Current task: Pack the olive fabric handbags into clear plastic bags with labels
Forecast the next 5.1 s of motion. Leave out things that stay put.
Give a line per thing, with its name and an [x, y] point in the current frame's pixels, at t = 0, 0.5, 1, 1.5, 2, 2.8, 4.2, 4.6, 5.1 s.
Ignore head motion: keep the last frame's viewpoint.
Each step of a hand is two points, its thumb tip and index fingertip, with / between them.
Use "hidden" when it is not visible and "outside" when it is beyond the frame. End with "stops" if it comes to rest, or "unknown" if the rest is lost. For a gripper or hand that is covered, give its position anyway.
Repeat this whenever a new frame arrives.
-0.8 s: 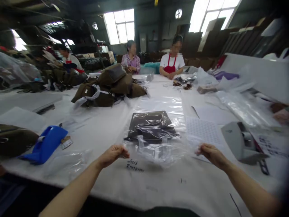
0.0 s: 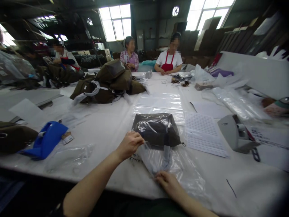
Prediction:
olive handbag with wrapped handles: [157, 131] [157, 132] [154, 128] [154, 128] [155, 129] [154, 130] [164, 146] [162, 151] [154, 152]
clear plastic bag: [163, 148] [160, 146] [156, 137] [156, 134] [157, 137] [157, 142] [161, 154] [159, 155] [152, 158]
left hand: [144, 143]/[144, 145] [154, 140]/[155, 138] [156, 139]/[155, 135] [156, 139]/[155, 136] [154, 139]/[154, 136] [153, 141]/[147, 134] [137, 177]/[140, 183] [160, 168]/[155, 154] [158, 168]/[148, 152]
right hand: [158, 178]/[156, 182] [154, 180]/[150, 181] [273, 140]/[264, 142] [259, 142]/[254, 148] [257, 136]/[257, 136] [156, 138]/[154, 133] [184, 164]/[185, 157] [180, 169]/[183, 159] [153, 155]/[160, 157]

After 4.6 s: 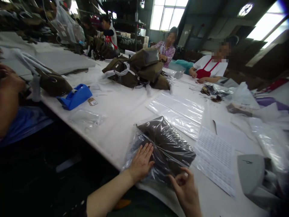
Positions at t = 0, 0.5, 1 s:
olive handbag with wrapped handles: [163, 149] [156, 146] [160, 147]
clear plastic bag: [159, 152] [152, 150] [155, 151]
left hand: [155, 163]/[156, 149] [153, 162]/[149, 144] [153, 161]/[153, 147]
right hand: [175, 174]/[182, 168] [154, 148]/[160, 153] [160, 137]/[165, 131]

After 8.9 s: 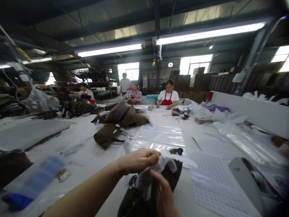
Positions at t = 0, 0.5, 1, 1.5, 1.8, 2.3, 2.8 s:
olive handbag with wrapped handles: [154, 187] outside outside outside outside outside [158, 206]
left hand: [164, 159]/[166, 163] outside outside/[116, 205] outside/[119, 200] outside/[127, 196] outside/[129, 206] [161, 211]/[157, 186]
right hand: outside/[152, 174] outside/[207, 207] outside [178, 200]/[181, 200] [182, 202]/[183, 189] [186, 210]/[189, 192] [162, 205]/[156, 183]

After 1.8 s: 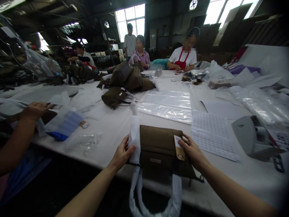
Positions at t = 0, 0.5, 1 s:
olive handbag with wrapped handles: [159, 151] [162, 148] [158, 141]
left hand: [136, 145]/[133, 135] [143, 157]/[135, 139] [161, 144]/[158, 131]
right hand: [179, 140]/[181, 134] [181, 144]/[187, 134] [161, 142]/[158, 128]

